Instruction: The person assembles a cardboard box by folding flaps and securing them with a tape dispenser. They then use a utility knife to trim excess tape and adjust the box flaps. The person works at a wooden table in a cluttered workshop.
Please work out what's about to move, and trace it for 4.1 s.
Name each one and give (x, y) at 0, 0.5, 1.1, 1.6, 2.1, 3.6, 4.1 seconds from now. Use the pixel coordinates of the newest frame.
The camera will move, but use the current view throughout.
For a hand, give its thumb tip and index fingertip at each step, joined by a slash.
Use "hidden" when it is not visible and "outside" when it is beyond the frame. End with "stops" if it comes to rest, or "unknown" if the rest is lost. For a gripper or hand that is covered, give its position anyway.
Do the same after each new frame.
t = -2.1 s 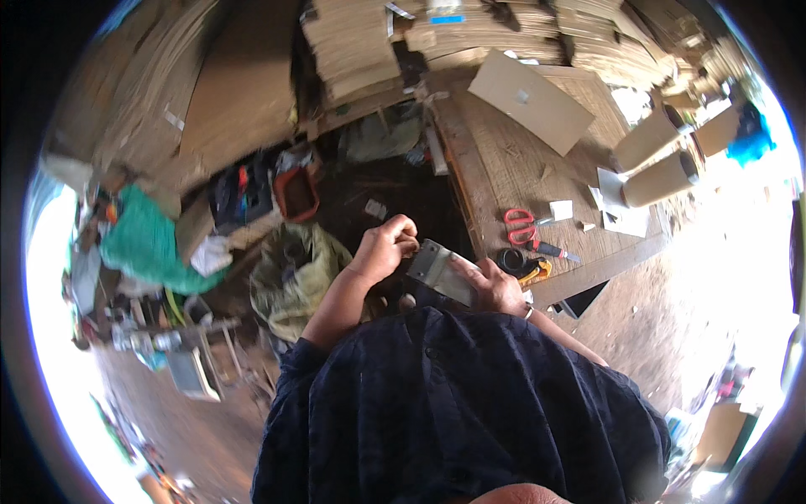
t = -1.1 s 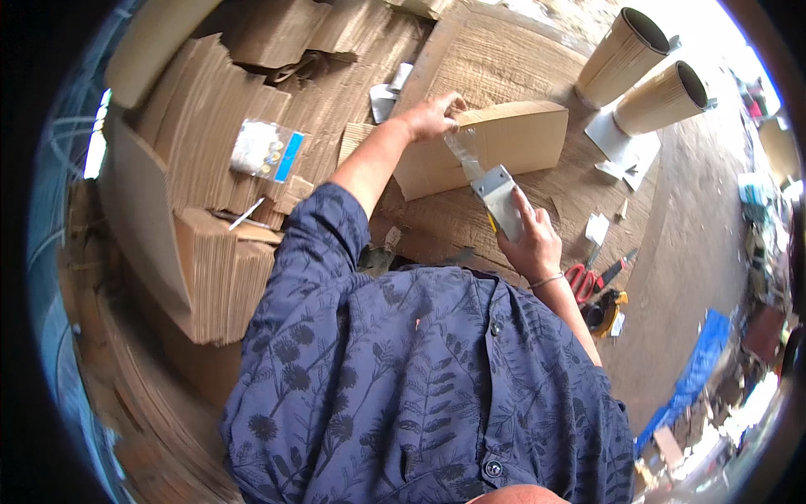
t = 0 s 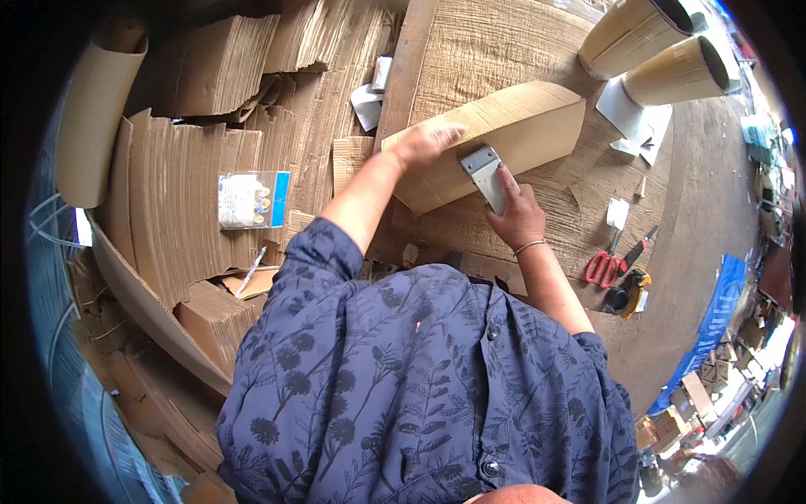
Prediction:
grey tape dispenser with yellow tape roll: (489, 179) (484, 189) (499, 221) (488, 217) (461, 135) (532, 283) (583, 284)
triangular brown cardboard box: (485, 144) (486, 141) (460, 117) (400, 83) (404, 82) (476, 134) (477, 135)
left hand: (455, 136)/(455, 119) (479, 128)/(453, 119) (439, 55)/(414, 62) (405, 29)/(385, 35) (404, 28)/(383, 38) (486, 181)/(489, 166) (492, 171)/(514, 144)
right hand: (490, 213)/(500, 169) (484, 219)/(494, 179) (494, 251)/(510, 211) (485, 250)/(500, 212) (464, 155)/(459, 147) (532, 293)/(553, 263) (584, 288)/(615, 272)

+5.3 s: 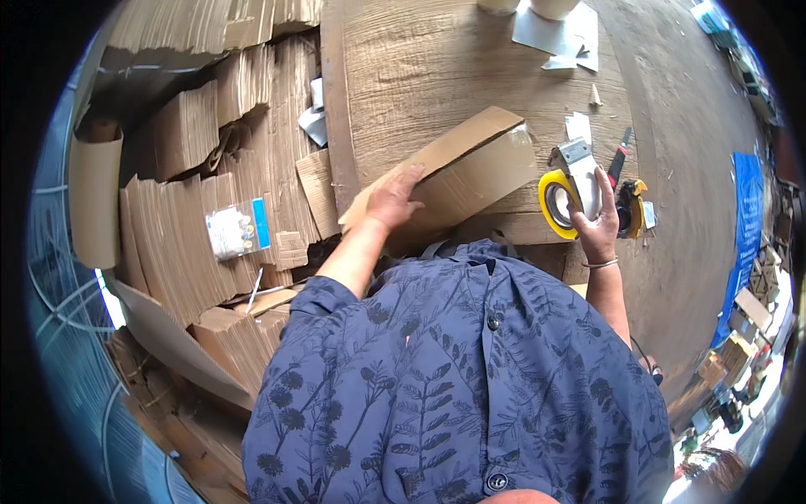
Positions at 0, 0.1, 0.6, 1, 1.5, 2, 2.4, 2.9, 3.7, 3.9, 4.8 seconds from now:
grey tape dispenser with yellow tape roll: (570, 189) (573, 192) (553, 206) (556, 176) (536, 155) (528, 161) (523, 184) (517, 251) (481, 218) (472, 237) (558, 171)
triangular brown cardboard box: (443, 179) (438, 170) (425, 159) (425, 159) (427, 156) (430, 157) (440, 155) (441, 167) (429, 163) stops
left hand: (420, 202)/(420, 166) (404, 192)/(412, 157) (485, 134)/(497, 151) (499, 120)/(499, 130) (461, 123)/(442, 123) (472, 149)/(449, 132) (497, 164)/(498, 133) (505, 155)/(501, 129) (517, 145)/(516, 124) (509, 194)/(522, 184) (500, 126)/(501, 133)
right hand: (573, 208)/(597, 166) (574, 213)/(599, 172) (550, 235)/(576, 194) (567, 203)/(572, 159) (541, 151)/(524, 123) (534, 155)/(518, 129) (534, 179)/(523, 157) (525, 256)/(526, 229) (482, 198)/(479, 203) (483, 220)/(472, 218) (572, 195)/(569, 154)

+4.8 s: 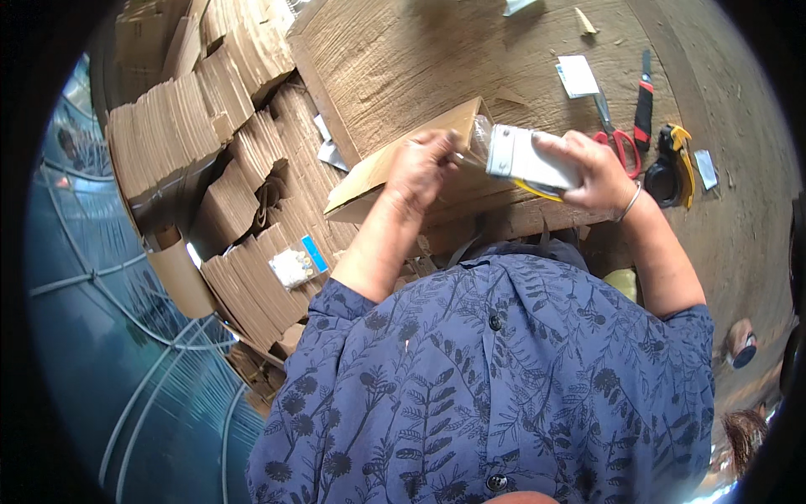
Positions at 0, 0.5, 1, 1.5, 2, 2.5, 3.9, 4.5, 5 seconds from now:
grey tape dispenser with yellow tape roll: (531, 161) (528, 130) (527, 132) (521, 138) (537, 208) (482, 239) (513, 188) (564, 170) (518, 147)
triangular brown cardboard box: (416, 170) (416, 170) (421, 171) (424, 165) (432, 170) (439, 177) (451, 166) (468, 185) (462, 191)
left hand: (447, 132)/(455, 137) (416, 132)/(419, 140) (394, 157)/(383, 152) (466, 173)/(450, 129) (477, 158)/(474, 131) (493, 144)/(487, 120) (460, 92)/(457, 103) (458, 168)/(435, 141) (464, 111)/(478, 119)
right hand: (564, 183)/(537, 136) (529, 121)/(495, 99) (530, 124)/(496, 102) (528, 132)/(497, 106) (545, 207)/(534, 172) (488, 246)/(503, 216) (522, 198)/(549, 167) (567, 195)/(589, 152) (553, 173)/(528, 128)

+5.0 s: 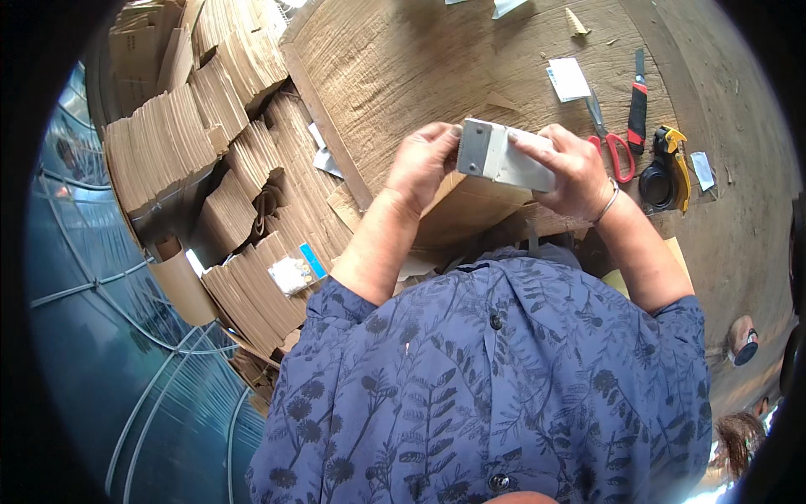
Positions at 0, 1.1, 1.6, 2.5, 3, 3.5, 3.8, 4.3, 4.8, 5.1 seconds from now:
grey tape dispenser with yellow tape roll: (506, 157) (532, 134) (524, 144) (539, 175) (547, 264) (520, 247) (514, 250) (546, 264) (541, 190) (541, 144)
triangular brown cardboard box: (460, 202) (460, 202) (449, 197) (433, 187) (461, 192) (455, 203) (448, 213) (442, 186) stops
left hand: (451, 122)/(466, 130) (423, 126)/(428, 133) (428, 179)/(423, 187) (494, 184)/(482, 142) (492, 173)/(482, 137) (508, 164)/(492, 124) (502, 164)/(503, 145) (501, 216)/(512, 224) (423, 148)/(431, 152) (384, 138)/(398, 147)
right hand: (543, 182)/(515, 138) (551, 139)/(518, 102) (529, 135)/(495, 113) (546, 168)/(527, 141) (554, 277)/(557, 239) (519, 232)/(518, 221) (517, 234)/(514, 233) (554, 289)/(560, 246) (563, 212)/(547, 168) (556, 147)/(523, 109)

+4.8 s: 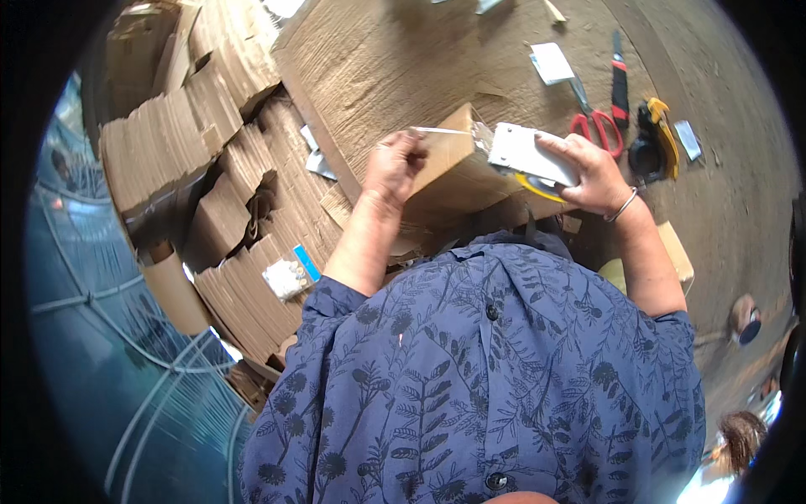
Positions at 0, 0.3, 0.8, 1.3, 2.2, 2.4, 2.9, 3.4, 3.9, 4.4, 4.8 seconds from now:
grey tape dispenser with yellow tape roll: (534, 161) (530, 123) (529, 141) (523, 144) (551, 228) (538, 258) (493, 234) (542, 248) (532, 189) (534, 173) (564, 179)
triangular brown cardboard box: (435, 176) (435, 176) (426, 184) (422, 181) (449, 171) (456, 178) (449, 195) (444, 178) (455, 172) (439, 175) (447, 182)
left hand: (416, 133)/(424, 137) (377, 128)/(391, 136) (408, 177)/(398, 179) (436, 191)/(416, 160) (485, 159)/(482, 140) (492, 153)/(484, 138) (505, 145)/(498, 123) (474, 228)/(482, 227) (443, 111)/(441, 115) (434, 143)/(414, 123) (462, 184)/(456, 170)
right hand: (558, 183)/(538, 139) (544, 124)/(510, 92) (542, 136)/(505, 113) (538, 138)/(502, 113) (563, 233)/(552, 198) (548, 273)/(546, 236) (490, 223)/(493, 223) (553, 251)/(555, 221) (541, 202)/(568, 177) (536, 191)/(562, 160) (570, 211)/(584, 169)

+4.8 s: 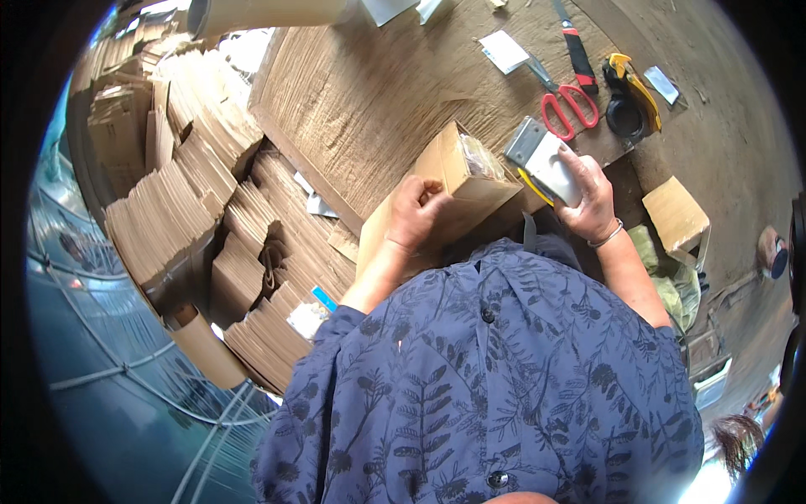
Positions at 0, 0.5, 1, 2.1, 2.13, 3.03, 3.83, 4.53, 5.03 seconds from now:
grey tape dispenser with yellow tape roll: (543, 164) (513, 136) (522, 151) (526, 170) (527, 170) (515, 248) (558, 248) (531, 177) (521, 153)
triangular brown cardboard box: (435, 195) (436, 192) (436, 192) (426, 198) (426, 193) (447, 208) (433, 189) (426, 196) (426, 196)
left hand: (448, 194)/(440, 182) (419, 124)/(426, 131) (393, 146)/(402, 153) (482, 189)/(469, 150) (481, 187)/(468, 150) (493, 166)/(475, 136) (498, 209)/(501, 199) (422, 159)/(426, 165) (414, 174)/(411, 186)
right hand: (559, 195)/(559, 148) (549, 157)/(517, 116) (542, 150)/(507, 122) (538, 166)/(509, 140) (540, 167)/(512, 141) (518, 238)/(508, 214) (570, 250)/(564, 211) (564, 197)/(536, 159) (538, 146)/(492, 126)

